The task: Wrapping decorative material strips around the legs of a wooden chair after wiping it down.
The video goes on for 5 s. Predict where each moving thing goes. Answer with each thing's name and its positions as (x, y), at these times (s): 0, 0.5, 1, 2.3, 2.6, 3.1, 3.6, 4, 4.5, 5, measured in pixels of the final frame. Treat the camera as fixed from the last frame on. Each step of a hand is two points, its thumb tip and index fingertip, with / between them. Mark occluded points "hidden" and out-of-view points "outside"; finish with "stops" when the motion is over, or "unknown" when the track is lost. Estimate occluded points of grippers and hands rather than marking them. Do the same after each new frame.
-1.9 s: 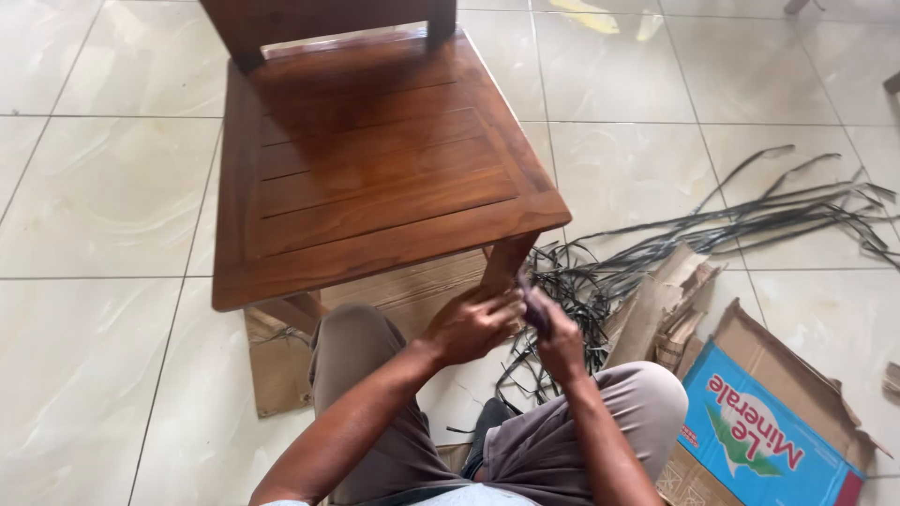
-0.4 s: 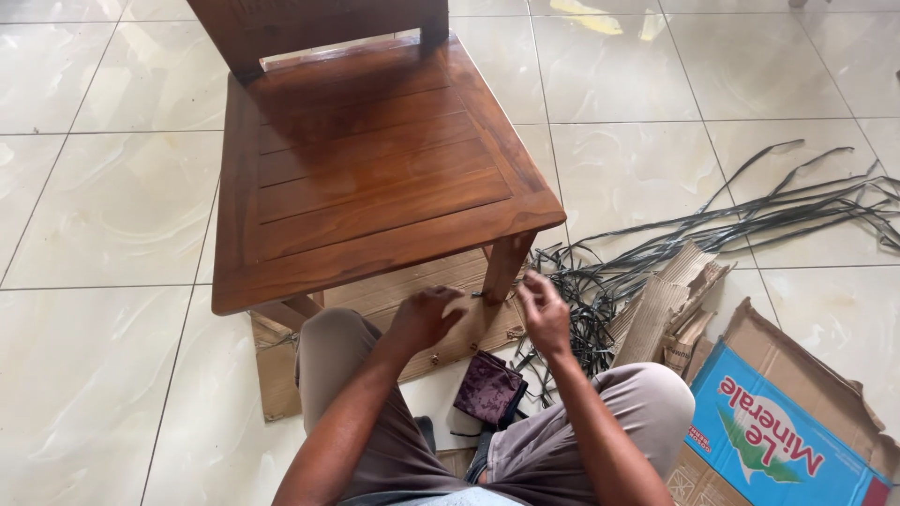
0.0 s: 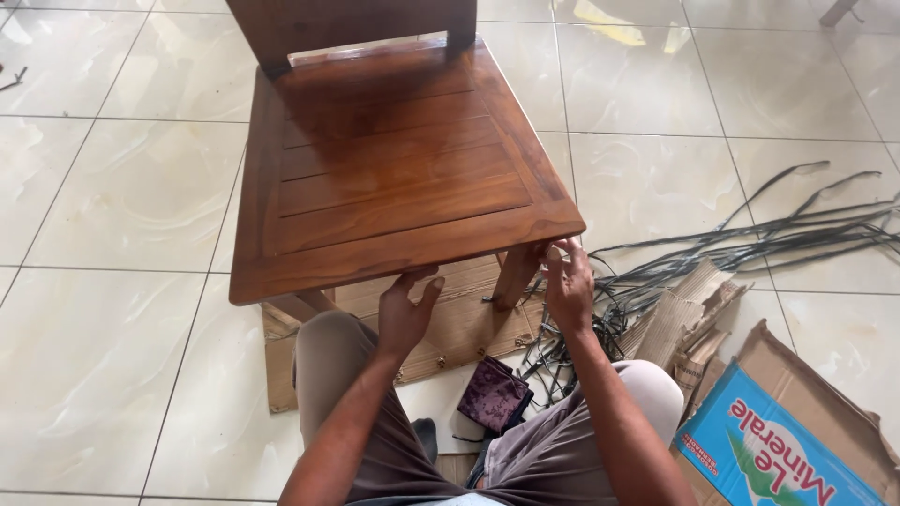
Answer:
wooden chair: (390, 157) (398, 155) (398, 151) (407, 112) (417, 116) (403, 114) (391, 128) (392, 138) (402, 155) (402, 155)
left hand: (439, 280)/(432, 269) (407, 283)/(385, 273) (258, 309)/(254, 312) (348, 256)/(356, 243) (353, 265)/(365, 252) (308, 256)/(305, 245) (250, 243)/(270, 221) (230, 247)/(242, 233) (420, 292)/(396, 259) (531, 342)/(533, 320)
right hand: (552, 251)/(562, 234) (524, 258)/(546, 243) (527, 253)/(547, 245) (547, 169)/(576, 147) (545, 161)/(568, 148) (523, 190)/(552, 182) (508, 227)/(543, 223) (501, 249)/(537, 246) (541, 289)/(549, 285) (560, 355)/(568, 355)

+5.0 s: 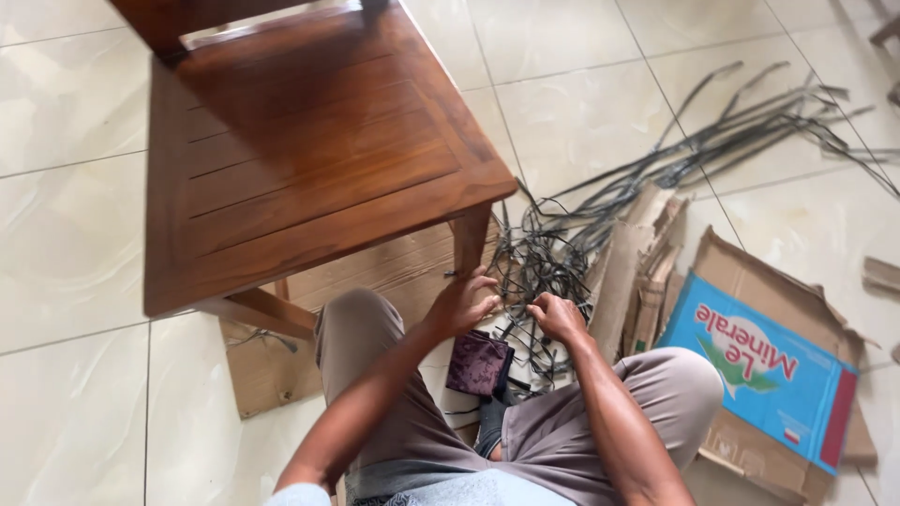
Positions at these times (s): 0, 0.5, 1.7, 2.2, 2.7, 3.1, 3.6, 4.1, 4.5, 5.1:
wooden chair: (307, 148) (307, 148) (307, 148) (307, 148) (307, 148) (307, 148) (304, 142) (310, 110) (326, 89) (323, 90)
curled cardboard strip: (619, 281) (636, 288) (651, 293) (647, 299) (631, 309) (531, 245) stops
left hand: (496, 302)/(493, 281) (503, 359)/(503, 341) (499, 352)/(501, 334) (504, 353)/(506, 334) (507, 346)/(506, 326) (494, 314)/(491, 294) (337, 271)/(326, 260) (169, 305)/(189, 281) (188, 225)/(234, 202) (192, 212)/(234, 187)
right hand: (528, 306)/(536, 304) (586, 339)/(605, 330) (603, 332)/(605, 331) (629, 337)/(615, 336) (610, 346)/(640, 364) (556, 275)/(573, 259) (463, 231)/(478, 214) (467, 182)/(484, 166) (483, 139)/(491, 118) (422, 149)/(465, 127)

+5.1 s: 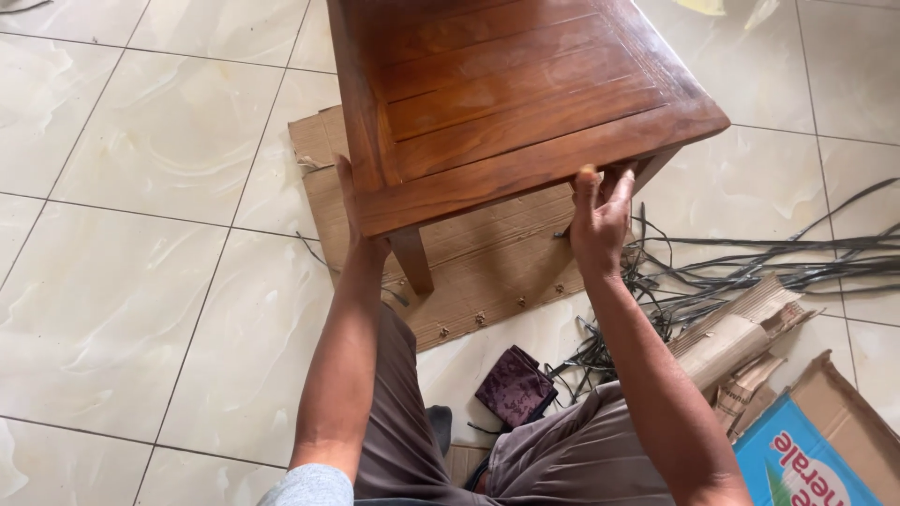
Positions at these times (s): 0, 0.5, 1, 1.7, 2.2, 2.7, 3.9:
wooden chair: (499, 77) (486, 95) (482, 102) (499, 112) (477, 113) stops
curled cardboard strip: (720, 349) (720, 349) (720, 349) (720, 349) (728, 395) (715, 394) (502, 298)
left hand: (336, 163)/(376, 147) (371, 200)/(405, 186) (413, 221)/(438, 206) (463, 285)/(451, 268) (602, 431)/(600, 407) (569, 450)/(574, 423) (473, 322)/(481, 309)
right hand: (584, 175)/(633, 164) (579, 163)/(636, 143) (615, 157)/(609, 153) (576, 287)/(584, 276) (646, 372)/(669, 370) (641, 400)/(681, 417) (498, 333)/(506, 312)

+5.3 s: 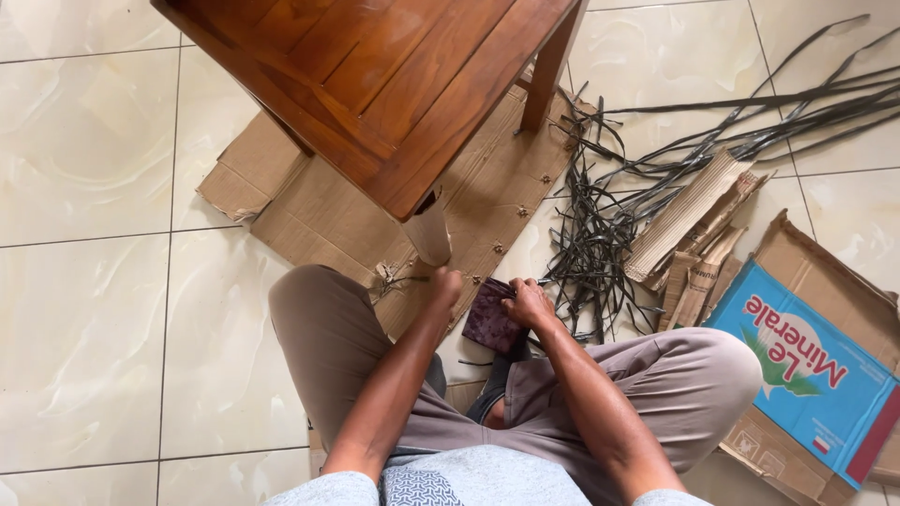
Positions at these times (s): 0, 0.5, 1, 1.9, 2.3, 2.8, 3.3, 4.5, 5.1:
short black plastic strip: hidden hidden (569, 274) (547, 272) (521, 248) (521, 240) (579, 194) (441, 211) (421, 214)
left hand: (456, 272)/(447, 268) (512, 303)/(513, 290) (510, 314)/(512, 299) (542, 287)/(541, 263) (521, 244)/(535, 251) (488, 225)/(501, 224) (450, 260)/(440, 238) (450, 217)/(414, 169) (430, 227)/(409, 171)
right hand: (503, 302)/(511, 283) (530, 289)/(538, 279) (576, 273)/(590, 263) (562, 251)/(558, 245) (556, 247)/(544, 235) (552, 239)/(546, 250) (603, 198)/(598, 208) (438, 216)/(438, 177) (424, 220)/(442, 193)

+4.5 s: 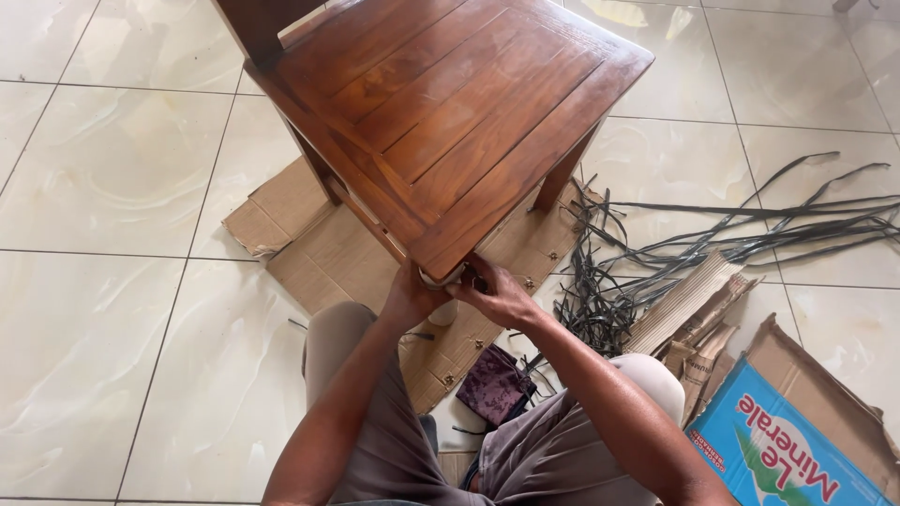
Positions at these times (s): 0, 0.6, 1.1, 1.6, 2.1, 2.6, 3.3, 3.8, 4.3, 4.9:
short black plastic strip: (453, 284) (433, 284) (423, 276) (414, 267) (424, 272) (434, 270) (453, 275) (454, 280) stops
left hand: (460, 291)/(433, 243) (439, 297)/(428, 243) (413, 265)/(417, 258) (401, 268)/(399, 266) (420, 275)/(417, 273) (429, 269)/(430, 268) (427, 283)/(426, 287) (452, 288)/(453, 289) stops
right hand: (451, 289)/(454, 254) (436, 290)/(455, 268) (436, 291)/(452, 264) (434, 286)/(457, 262) (435, 279)/(465, 249) (442, 279)/(471, 254) (474, 269)/(469, 277) (465, 279)/(463, 280) (467, 280)/(461, 282) (462, 300)/(466, 286)

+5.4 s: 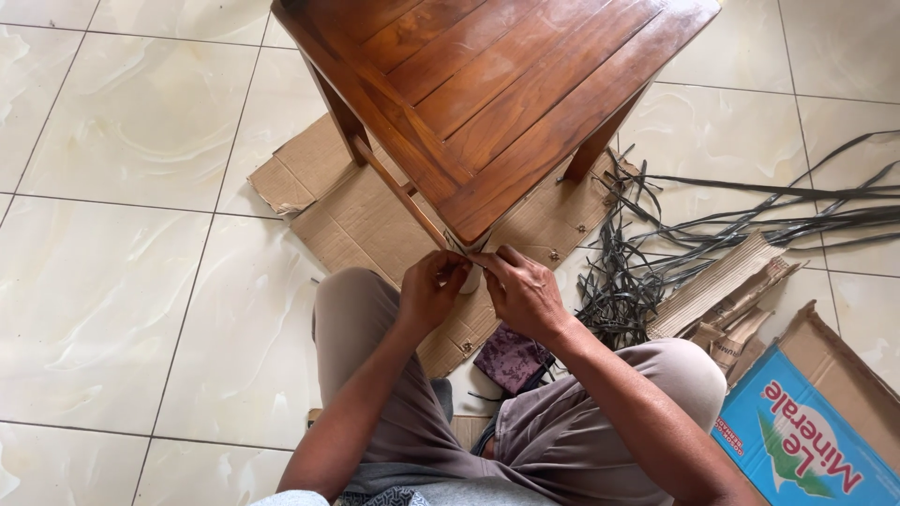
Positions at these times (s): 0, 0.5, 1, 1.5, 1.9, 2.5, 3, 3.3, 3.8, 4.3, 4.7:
left hand: (465, 267)/(466, 263) (465, 264)/(463, 260) (452, 254)/(461, 258) (453, 261)/(460, 262) (452, 262)/(459, 263) (459, 270)/(459, 262) (466, 276)/(464, 271) (466, 274)/(463, 269) (447, 261)/(458, 268) (455, 257)/(463, 259) (457, 258)/(463, 259)

